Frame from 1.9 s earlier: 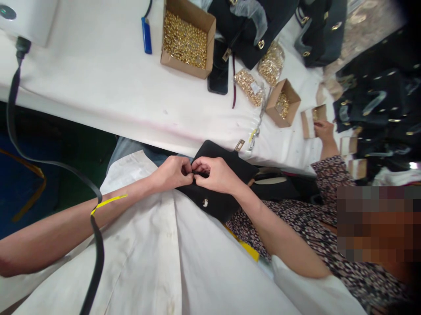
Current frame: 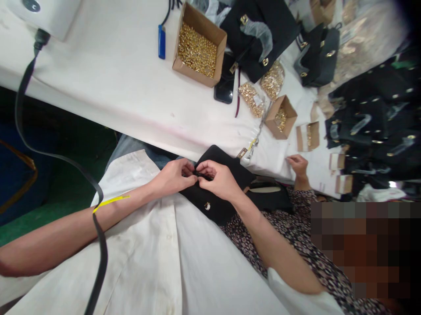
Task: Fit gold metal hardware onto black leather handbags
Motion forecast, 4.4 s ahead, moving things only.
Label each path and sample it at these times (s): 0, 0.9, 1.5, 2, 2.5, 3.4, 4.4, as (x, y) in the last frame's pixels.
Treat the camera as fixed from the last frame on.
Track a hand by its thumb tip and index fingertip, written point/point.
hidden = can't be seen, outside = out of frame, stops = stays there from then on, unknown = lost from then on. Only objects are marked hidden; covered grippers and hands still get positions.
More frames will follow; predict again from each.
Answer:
left hand: (196, 178)/(196, 173) (203, 183)/(199, 174) (206, 180)/(199, 178) (197, 173)/(202, 169) (199, 172)/(194, 180) (199, 176)/(193, 184) (197, 178)/(194, 180)
right hand: (199, 180)/(196, 171) (201, 179)/(196, 171) (208, 181)/(199, 160) (203, 178)/(198, 163) (202, 179)/(199, 164) (203, 180)/(202, 186) (201, 176)/(199, 179)

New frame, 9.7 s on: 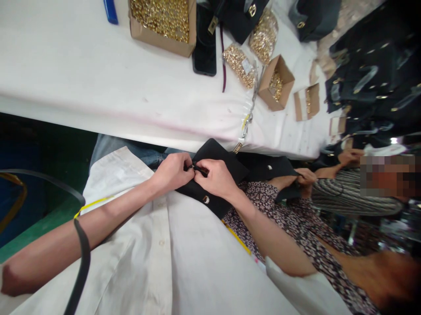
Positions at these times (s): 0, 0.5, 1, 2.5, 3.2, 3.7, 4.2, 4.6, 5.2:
black leather handbag with open flap: (212, 176) (212, 177) (211, 175) (210, 174) (214, 173) (207, 164) (207, 163) (209, 165) (206, 163)
left hand: (191, 170)/(191, 170) (191, 168)/(201, 162) (190, 168)/(205, 165) (188, 171)/(194, 169) (184, 169)/(185, 174) (180, 168)/(181, 174) (177, 170)/(179, 172) (177, 167)/(176, 170) (177, 170)/(179, 174)
right hand: (198, 172)/(200, 176) (197, 171)/(194, 170) (198, 174)/(195, 175) (193, 179)/(194, 175) (201, 172)/(199, 173) (196, 165)/(198, 159) (183, 185)/(186, 183) (180, 192)/(184, 196) (185, 167)/(185, 166)

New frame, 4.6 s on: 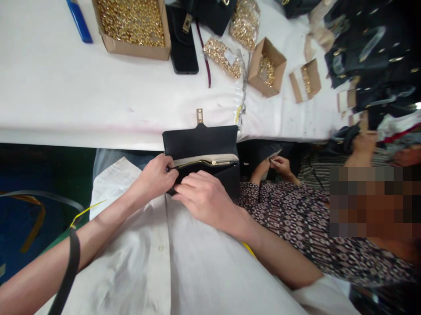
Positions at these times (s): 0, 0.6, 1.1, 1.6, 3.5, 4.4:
black leather handbag with open flap: (202, 164) (200, 163) (201, 163) (199, 162) (190, 161) (198, 163)
left hand: (172, 171)/(171, 174) (172, 173)/(175, 177) (169, 174)/(168, 177) (168, 176)/(174, 176) (181, 175)/(172, 178) (167, 174)/(165, 176)
right hand: (175, 196)/(181, 199) (180, 170)/(180, 169) (179, 168)/(180, 167) (179, 168)/(175, 169) (191, 135)/(194, 133) (181, 168)/(177, 173)

